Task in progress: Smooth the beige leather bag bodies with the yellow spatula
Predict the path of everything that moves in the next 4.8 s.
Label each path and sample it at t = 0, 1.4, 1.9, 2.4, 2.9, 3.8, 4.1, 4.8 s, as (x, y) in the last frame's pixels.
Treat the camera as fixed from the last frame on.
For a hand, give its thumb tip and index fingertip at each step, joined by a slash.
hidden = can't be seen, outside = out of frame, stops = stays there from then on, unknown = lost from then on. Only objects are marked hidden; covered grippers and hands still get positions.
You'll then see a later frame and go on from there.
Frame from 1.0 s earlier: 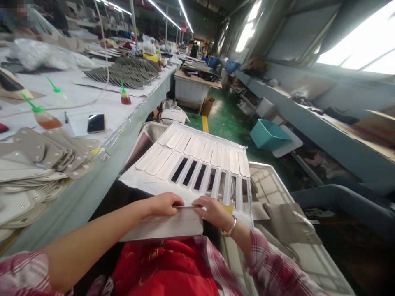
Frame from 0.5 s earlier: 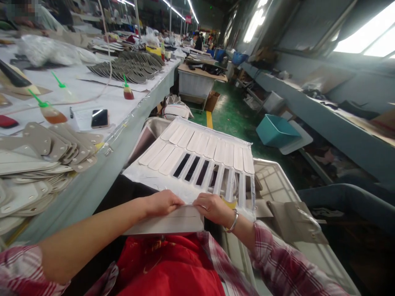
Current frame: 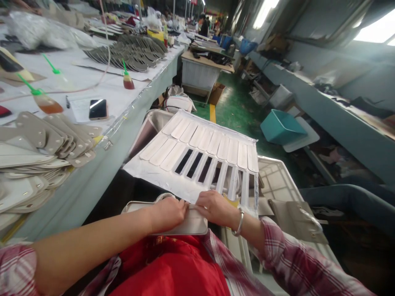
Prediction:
beige leather bag body: (165, 220) (160, 216) (156, 214) (157, 213) (157, 216) (159, 224) (158, 223) (160, 220)
left hand: (182, 210)/(187, 207) (152, 209)/(165, 205) (134, 208)/(148, 204) (125, 207)/(138, 204) (157, 229)/(168, 219) (183, 234)/(186, 234) (183, 230)/(183, 230) (182, 232)/(186, 232)
right hand: (197, 207)/(201, 211) (163, 202)/(168, 200) (148, 203)/(154, 200) (146, 203)/(149, 200) (192, 213)/(190, 204) (200, 236)/(196, 239) stops

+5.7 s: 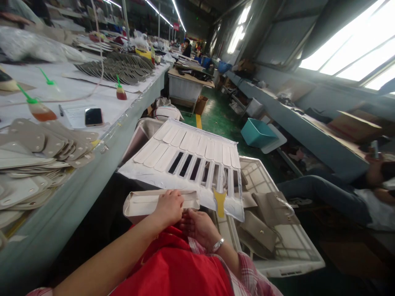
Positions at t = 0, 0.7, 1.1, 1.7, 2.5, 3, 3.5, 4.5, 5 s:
beige leather bag body: (160, 204) (160, 201) (159, 200) (158, 199) (158, 198) (158, 198) (156, 197) (159, 205) (164, 202)
left hand: (180, 207)/(181, 208) (173, 205)/(174, 207) (166, 206)/(167, 207) (158, 204)/(159, 204) (143, 204)/(143, 207) (134, 202)/(135, 206) (127, 205)/(125, 211) (176, 213)/(180, 195) (189, 213)/(191, 191)
right hand: (189, 208)/(184, 216) (181, 205)/(176, 213) (175, 205)/(169, 212) (167, 206)/(162, 213) (157, 204)/(152, 214) (148, 207)/(141, 216) (139, 207)/(129, 216) (212, 215)/(211, 222) (215, 208)/(222, 199)

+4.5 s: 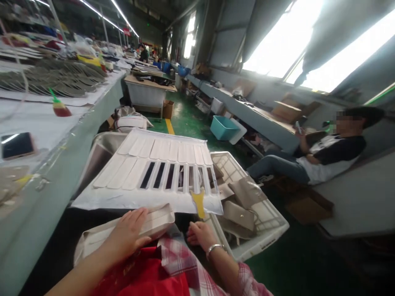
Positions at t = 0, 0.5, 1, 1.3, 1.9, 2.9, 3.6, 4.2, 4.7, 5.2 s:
beige leather bag body: (125, 233) (131, 227) (137, 227) (134, 226) (133, 225) (130, 231) (134, 230) (136, 231) (141, 223) (137, 226)
yellow spatula: (199, 205) (198, 200) (197, 199) (197, 199) (183, 195) (178, 205) (179, 203) (178, 199) (171, 199) (160, 197)
left hand: (149, 234)/(151, 212) (164, 229)/(162, 204) (165, 225)/(166, 204) (165, 213)/(173, 205) (167, 187)/(174, 202) (162, 188)/(168, 208) (164, 200)/(164, 210) (164, 201)/(161, 214) (161, 201)/(162, 206) (149, 204)/(149, 208)
right hand: (190, 221)/(190, 228) (195, 210)/(201, 199) unknown

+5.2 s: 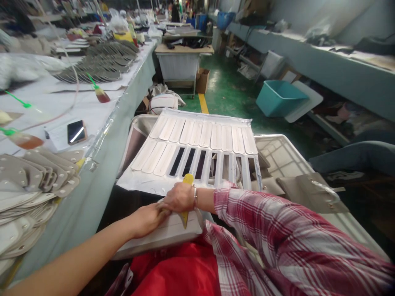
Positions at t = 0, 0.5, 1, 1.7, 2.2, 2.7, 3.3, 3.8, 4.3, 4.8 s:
beige leather bag body: (157, 232) (151, 237) (158, 235) (158, 234) (156, 236) (154, 236) (151, 235) (153, 235) (152, 235) (148, 235)
yellow spatula: (185, 198) (232, 229) (219, 207) (228, 194) (199, 202) (186, 213) (219, 262) (219, 245) (213, 238) (210, 242)
left hand: (170, 210)/(172, 209) (195, 239)/(193, 211) (189, 210)/(192, 207) (187, 216)/(197, 209) (185, 214)/(192, 217) (185, 214)/(189, 217) (197, 246)/(194, 211) (196, 235)/(196, 204) (192, 231)/(201, 205) (188, 229)/(201, 209)
right hand: (162, 207)/(169, 205) (215, 211)/(220, 218) (200, 205)/(207, 205) (213, 181)/(214, 196) (203, 179)/(192, 192) (193, 188)/(184, 203) (221, 263)/(215, 255) (216, 243)/(219, 243) (208, 237)/(207, 236) (202, 238)/(204, 240)

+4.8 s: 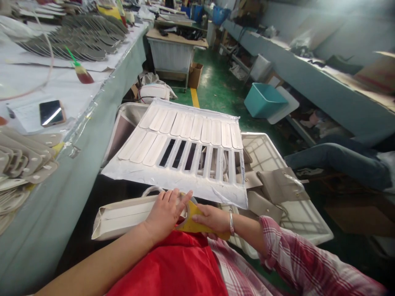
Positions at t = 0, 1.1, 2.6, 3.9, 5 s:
yellow spatula: (199, 220) (191, 217) (178, 187) (106, 195) (118, 204)
left hand: (179, 211)/(192, 192) (188, 194)/(183, 193) (160, 221)/(162, 197) unknown
right hand: (192, 217)/(193, 219) (185, 209)/(187, 212) (170, 187)/(173, 192) (77, 204)/(103, 196) (90, 208)/(115, 204)

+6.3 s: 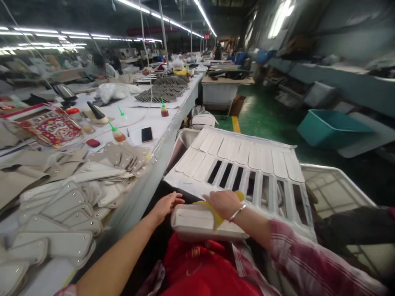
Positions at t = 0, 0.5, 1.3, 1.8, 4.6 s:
yellow spatula: (220, 209) (229, 265) (175, 252) (178, 240) hidden
left hand: (177, 192)/(184, 196) (180, 211)/(183, 209) (160, 205)/(178, 202) (171, 200)/(181, 199) (78, 244)/(67, 237)
right hand: (205, 200)/(205, 200) (218, 255)/(213, 251) (173, 237)/(172, 247) (178, 229)/(174, 238) unknown

